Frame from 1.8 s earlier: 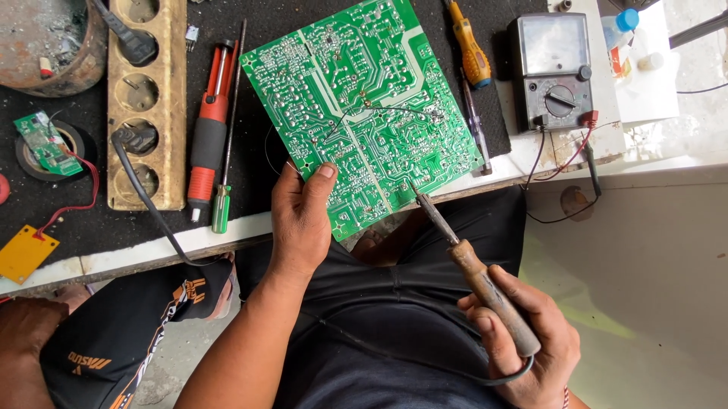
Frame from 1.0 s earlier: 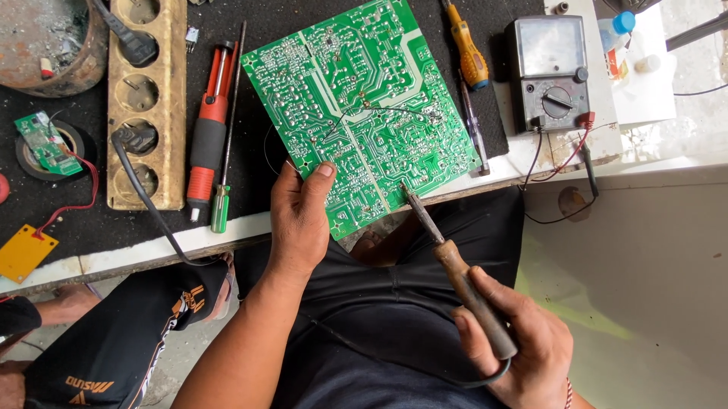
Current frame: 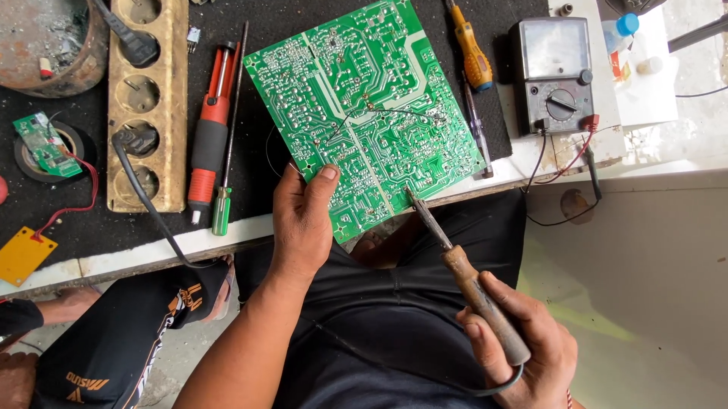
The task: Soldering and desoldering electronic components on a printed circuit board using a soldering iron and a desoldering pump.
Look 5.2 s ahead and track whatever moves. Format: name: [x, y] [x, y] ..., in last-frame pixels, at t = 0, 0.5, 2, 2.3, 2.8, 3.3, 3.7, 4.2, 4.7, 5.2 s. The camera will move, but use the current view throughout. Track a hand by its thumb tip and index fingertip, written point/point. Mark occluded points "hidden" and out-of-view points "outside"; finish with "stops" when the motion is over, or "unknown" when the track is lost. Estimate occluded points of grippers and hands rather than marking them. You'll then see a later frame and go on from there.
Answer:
thin solder wire: [266, 149] [266, 149] [264, 173] [257, 168] [267, 164] [286, 157] [287, 158] [287, 160] stops
left hand: [329, 172]/[330, 150] [329, 171]/[331, 144] [292, 228]/[284, 213] [287, 206]/[294, 192] [338, 199]/[353, 182] [366, 188]/[377, 188] [363, 187]/[377, 186] [364, 188]/[378, 189] [364, 189]/[378, 190] [372, 196]/[377, 200]
right hand: [471, 322]/[489, 280] [458, 328]/[479, 289] [485, 310]/[501, 269] [481, 311]/[497, 270] stops

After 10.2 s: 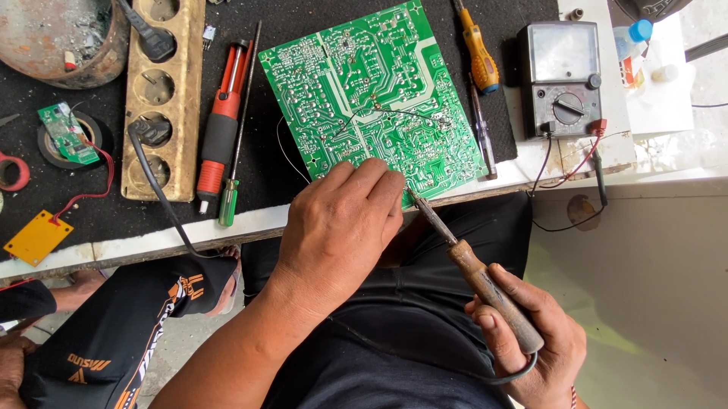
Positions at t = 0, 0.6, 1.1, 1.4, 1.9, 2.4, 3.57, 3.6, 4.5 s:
thin solder wire: [295, 166] [295, 166] [294, 167] [294, 168] [293, 168] [294, 168] [293, 169] [293, 169] [265, 146]
left hand: [385, 188]/[387, 200] [385, 187]/[389, 199] [387, 188]/[391, 198] [387, 190]/[391, 200] [389, 188]/[389, 203] [386, 190]/[390, 202] [385, 188]/[389, 201] [384, 189]/[389, 201] [317, 173]/[316, 164]
right hand: [484, 312]/[498, 270] [482, 312]/[495, 270] [477, 317]/[491, 273] [476, 316]/[490, 273] [487, 313]/[499, 270] [486, 311]/[498, 269] [468, 320]/[485, 280] stops

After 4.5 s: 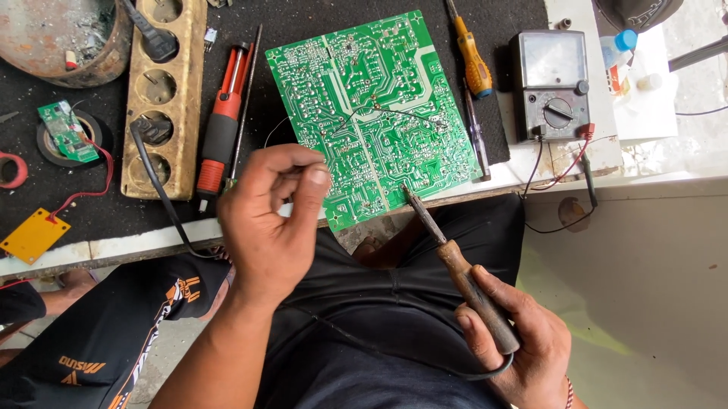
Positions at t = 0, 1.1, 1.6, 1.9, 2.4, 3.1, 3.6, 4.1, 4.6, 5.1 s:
red desoldering pump: [223, 124] [221, 112] [227, 104] [153, 73] [320, 96] [200, 139] [288, 118] [296, 105] [319, 118] [375, 161]
thin solder wire: [267, 143] [257, 168] stops
left hand: [318, 170]/[317, 162] [228, 117]/[226, 65] [245, 138]/[209, 60] [175, 82]/outside [291, 80]/[346, 42] unknown

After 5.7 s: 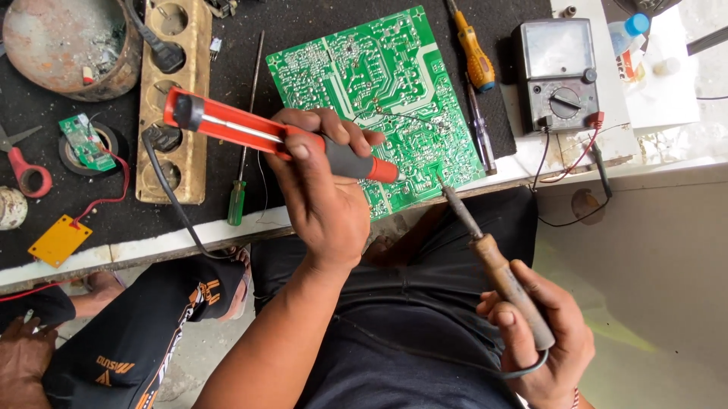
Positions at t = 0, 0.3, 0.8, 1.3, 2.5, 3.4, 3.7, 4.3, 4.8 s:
wooden-handled soldering iron: [494, 260] [506, 268] [494, 250] [488, 246] [491, 245] [490, 246] [479, 256] [478, 256] [484, 254]
left hand: [296, 141]/[315, 130] [274, 136]/[303, 125] [276, 124]/[301, 116] stops
right hand: [506, 308]/[523, 267] [532, 319]/[532, 272] [528, 286]/[518, 247] [521, 280]/[513, 243] [527, 278]/[514, 241] [525, 279]/[513, 242] [507, 292]/[503, 254] [505, 293]/[502, 256] [511, 295]/[509, 254]

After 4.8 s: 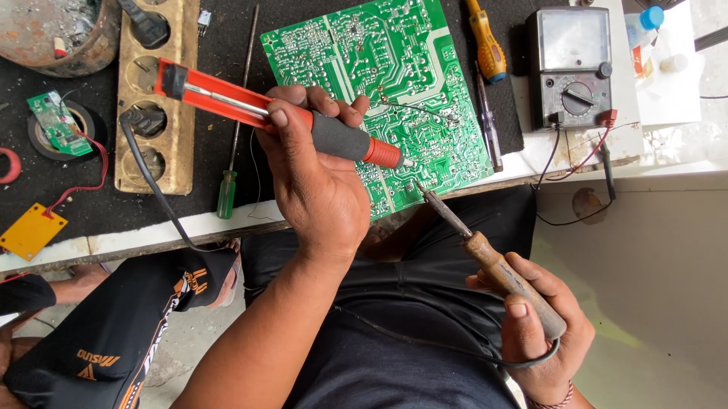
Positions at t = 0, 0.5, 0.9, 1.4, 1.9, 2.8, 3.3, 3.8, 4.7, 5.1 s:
red desoldering pump: [296, 124] [296, 124] [296, 125] [296, 125] [295, 125] [292, 126] [293, 125] [277, 149] [290, 145] [291, 141]
left hand: [277, 116]/[302, 100] [277, 116]/[302, 100] [278, 114]/[301, 101] [276, 115]/[302, 101] [275, 116]/[301, 102] [271, 117]/[299, 98] [268, 115]/[299, 97] [147, 142]/[282, 166] [235, 122]/[294, 139] [221, 130]/[295, 127]

